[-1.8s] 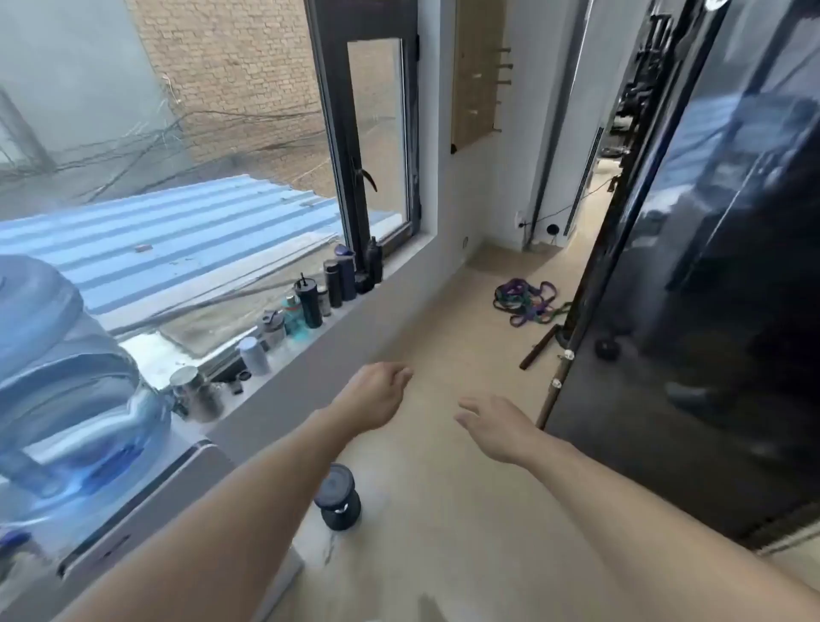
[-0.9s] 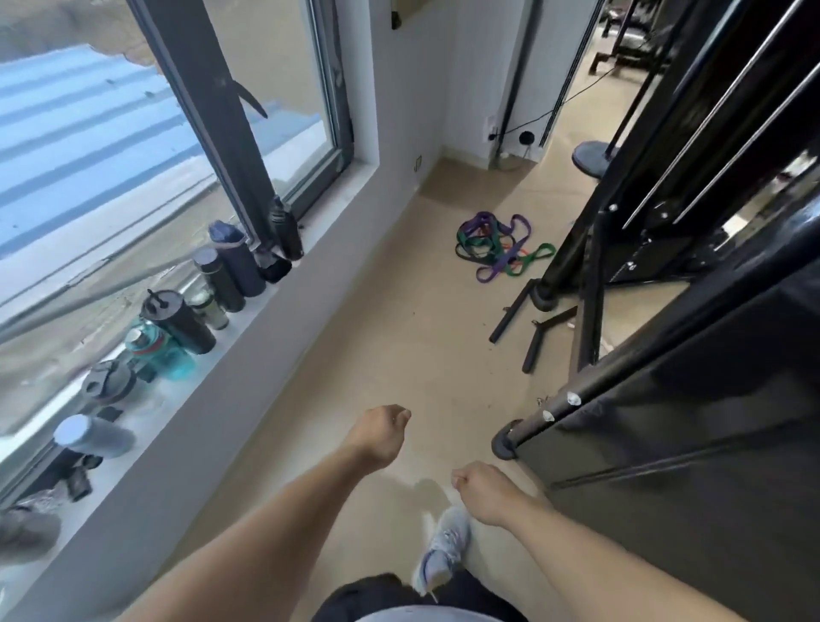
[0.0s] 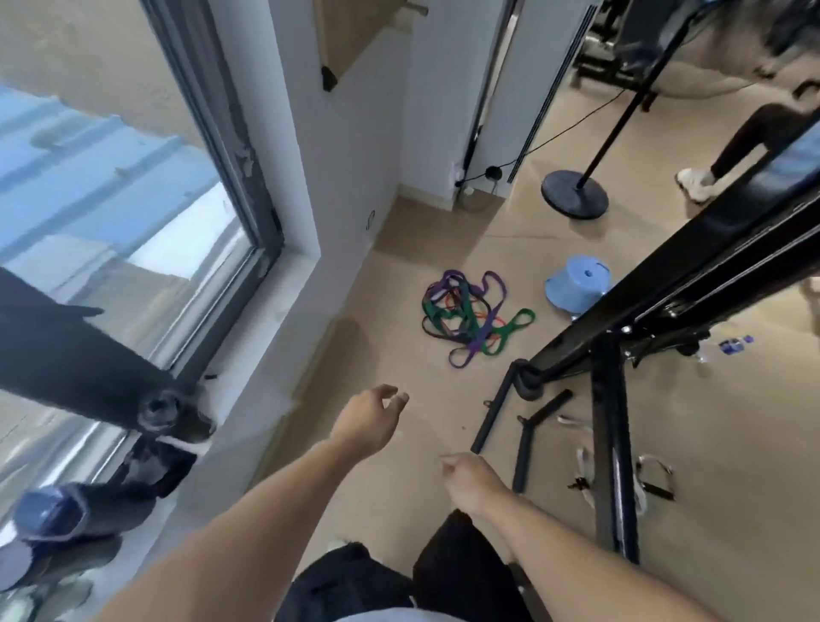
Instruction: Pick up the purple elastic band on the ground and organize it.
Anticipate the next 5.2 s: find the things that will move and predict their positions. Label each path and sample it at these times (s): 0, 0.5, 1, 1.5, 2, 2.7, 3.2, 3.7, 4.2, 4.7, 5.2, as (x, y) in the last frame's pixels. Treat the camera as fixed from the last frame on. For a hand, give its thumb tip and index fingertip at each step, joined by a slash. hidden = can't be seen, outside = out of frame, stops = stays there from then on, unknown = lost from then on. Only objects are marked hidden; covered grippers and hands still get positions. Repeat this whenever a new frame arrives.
left hand: (404, 394)/(396, 393) (473, 239)/(459, 245) (506, 174)/(502, 185) (534, 144)/(529, 153) (576, 108)/(567, 117) (537, 86)/(539, 94) (536, 112)/(536, 118) (555, 137)/(548, 150) (547, 214)/(544, 224) (538, 246)/(533, 256) (499, 278)/(497, 288)
right hand: (450, 467)/(442, 472) (502, 291)/(496, 305) (531, 228)/(526, 241) (543, 174)/(537, 183) (598, 141)/(592, 154) (571, 82)/(569, 94) (545, 89)/(554, 90) (553, 121)/(549, 130) (546, 198)/(547, 204) (534, 238)/(530, 246) (505, 300)/(496, 303)

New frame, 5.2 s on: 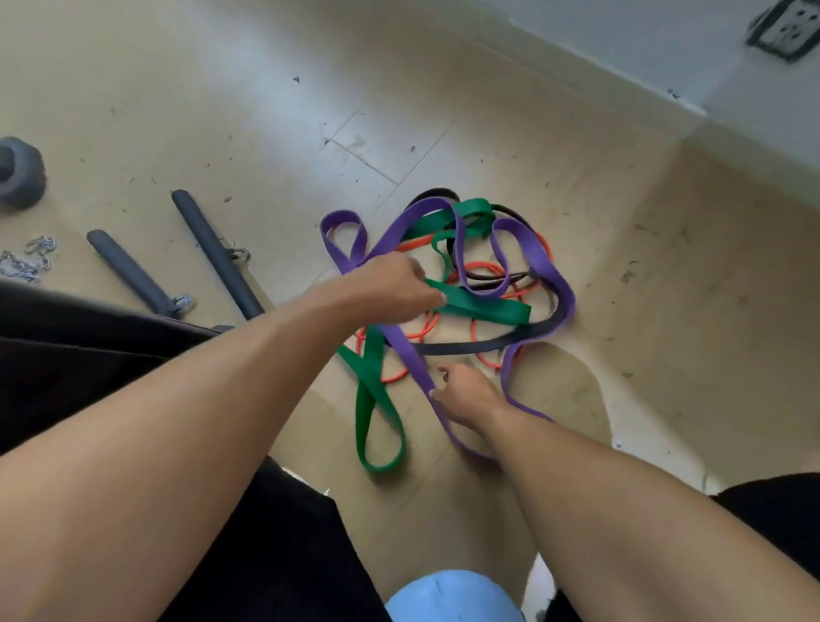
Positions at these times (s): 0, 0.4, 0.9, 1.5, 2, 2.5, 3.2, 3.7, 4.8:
purple elastic band: (448, 301) (453, 351) (458, 430) (487, 309) (431, 278) (449, 229) (464, 303) (453, 360) (443, 226)
left hand: (442, 294)/(424, 295) (432, 322)/(418, 298) (373, 374)/(380, 237) (458, 175)/(518, 145) (303, 112)/(349, 76) (241, 118)/(249, 79) (327, 373)/(373, 204) (440, 366)/(455, 277) (338, 246)/(326, 188)
right hand: (432, 394)/(442, 378) (447, 448)/(447, 432) (414, 366)/(418, 346) (503, 334)/(482, 217) (410, 278)/(404, 263) (443, 257)/(454, 206) (468, 282)/(497, 234) (430, 353)/(468, 311) (469, 217)/(502, 169)

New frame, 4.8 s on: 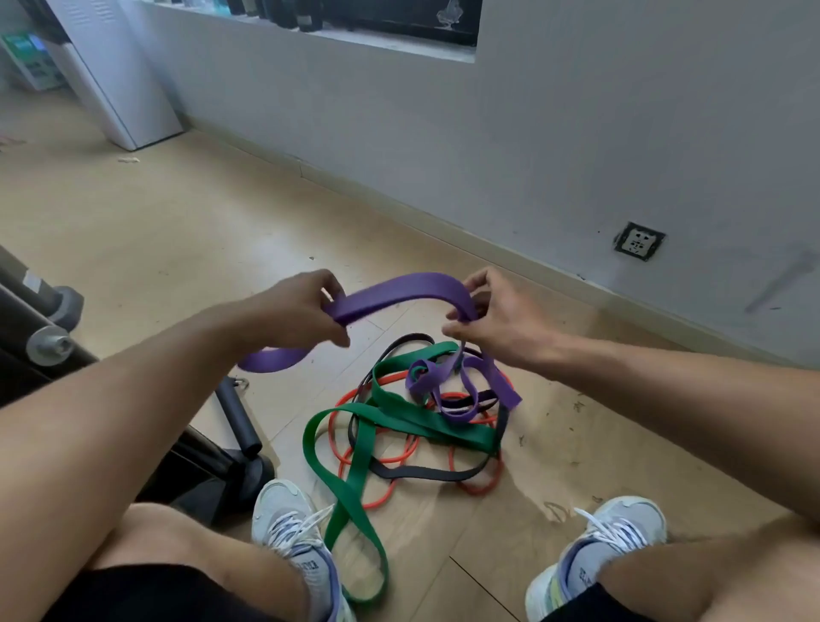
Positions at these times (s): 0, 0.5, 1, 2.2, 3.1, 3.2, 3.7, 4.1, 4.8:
purple elastic band: (423, 327) (459, 351) (418, 294) (424, 319) (409, 374) (408, 379) (422, 362) (416, 360) (416, 340)
left hand: (351, 343)/(346, 308) (435, 305)/(423, 300) (419, 287)/(409, 274) (459, 255)/(427, 247) (430, 312)/(432, 257) (444, 346)/(434, 274) (451, 330)/(427, 318) (437, 285)/(383, 305) (383, 293)/(376, 258)
right hand: (439, 328)/(458, 299) (443, 321)/(439, 273) (455, 320)/(469, 307) (438, 381)/(460, 364) (447, 392)/(455, 384) (442, 385)/(447, 365) (452, 365)/(449, 361) (443, 381)/(447, 385) (538, 342)/(534, 329)

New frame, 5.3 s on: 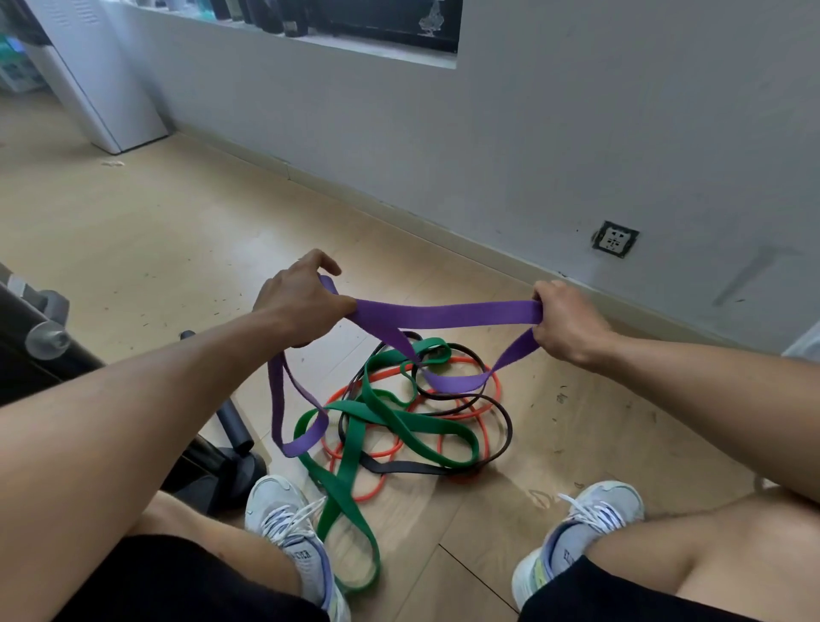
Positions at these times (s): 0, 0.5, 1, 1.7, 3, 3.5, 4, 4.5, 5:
purple elastic band: (404, 333) (408, 351) (378, 367) (419, 368) (416, 343) (418, 336) (411, 319) (416, 328) (425, 322)
left hand: (357, 296)/(339, 268) (364, 310)/(347, 286) (411, 314)/(390, 299) (419, 342)/(406, 330) (421, 257)/(395, 208) (457, 249)/(428, 193) (437, 223)/(405, 182) (390, 197)/(352, 165) (306, 219)/(281, 204)
right hand: (539, 326)/(537, 316) (557, 348)/(566, 355) (474, 390)/(473, 339) (436, 283)/(445, 262) (444, 336)/(437, 312) (385, 368)/(395, 334) (374, 335)/(387, 308) (390, 361)/(413, 328) (430, 348)/(428, 315)

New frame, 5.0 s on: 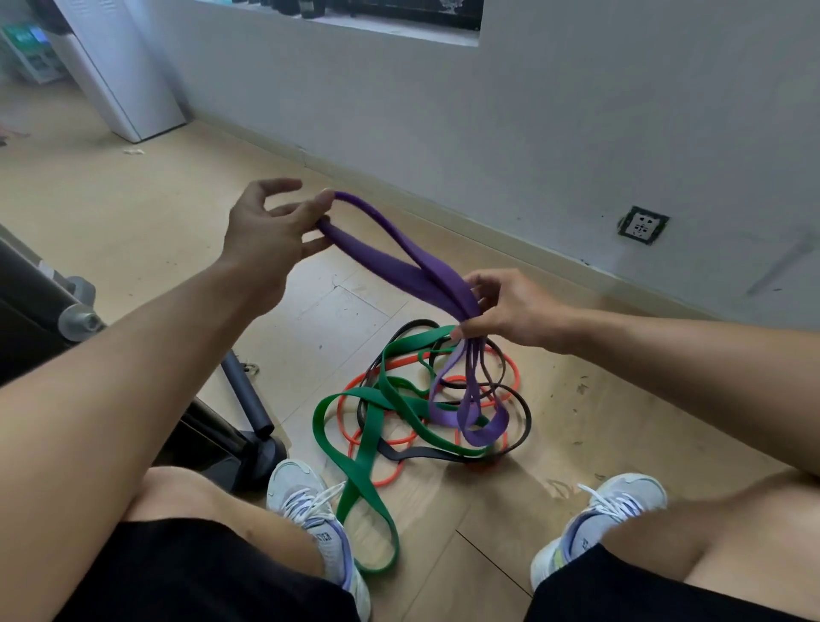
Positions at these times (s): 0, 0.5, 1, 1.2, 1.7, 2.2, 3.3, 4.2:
purple elastic band: (448, 308) (452, 358) (428, 373) (421, 363) (432, 351) (436, 338) (437, 334) (480, 334)
left hand: (329, 201)/(303, 187) (444, 343)/(435, 246) (451, 352)/(421, 332) (447, 343)/(422, 327) (433, 306)/(426, 297) (428, 310)/(423, 296) (433, 311)/(425, 286) (472, 299)/(458, 271)
right hand: (453, 335)/(451, 302) (447, 333)/(458, 287) (441, 346)/(457, 294) (439, 343)/(446, 290) (473, 340)/(459, 328) (471, 344)/(469, 331) (461, 321)/(455, 302) (490, 287)/(486, 251)

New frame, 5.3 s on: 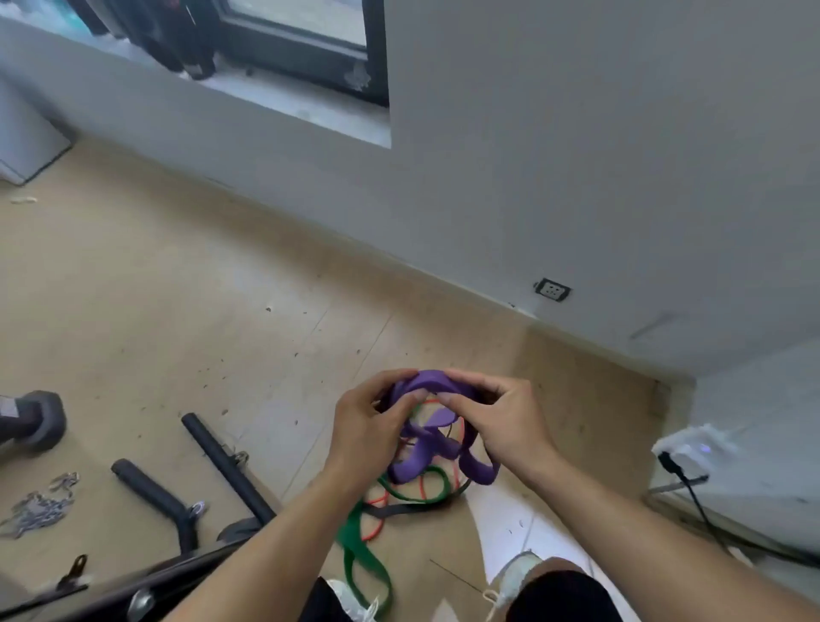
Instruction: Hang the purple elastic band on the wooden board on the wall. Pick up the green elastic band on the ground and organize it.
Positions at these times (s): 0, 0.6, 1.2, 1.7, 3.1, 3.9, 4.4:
purple elastic band: (436, 427) (656, 275) (801, 216) (799, 144) (768, 123) (815, 127) (815, 127)

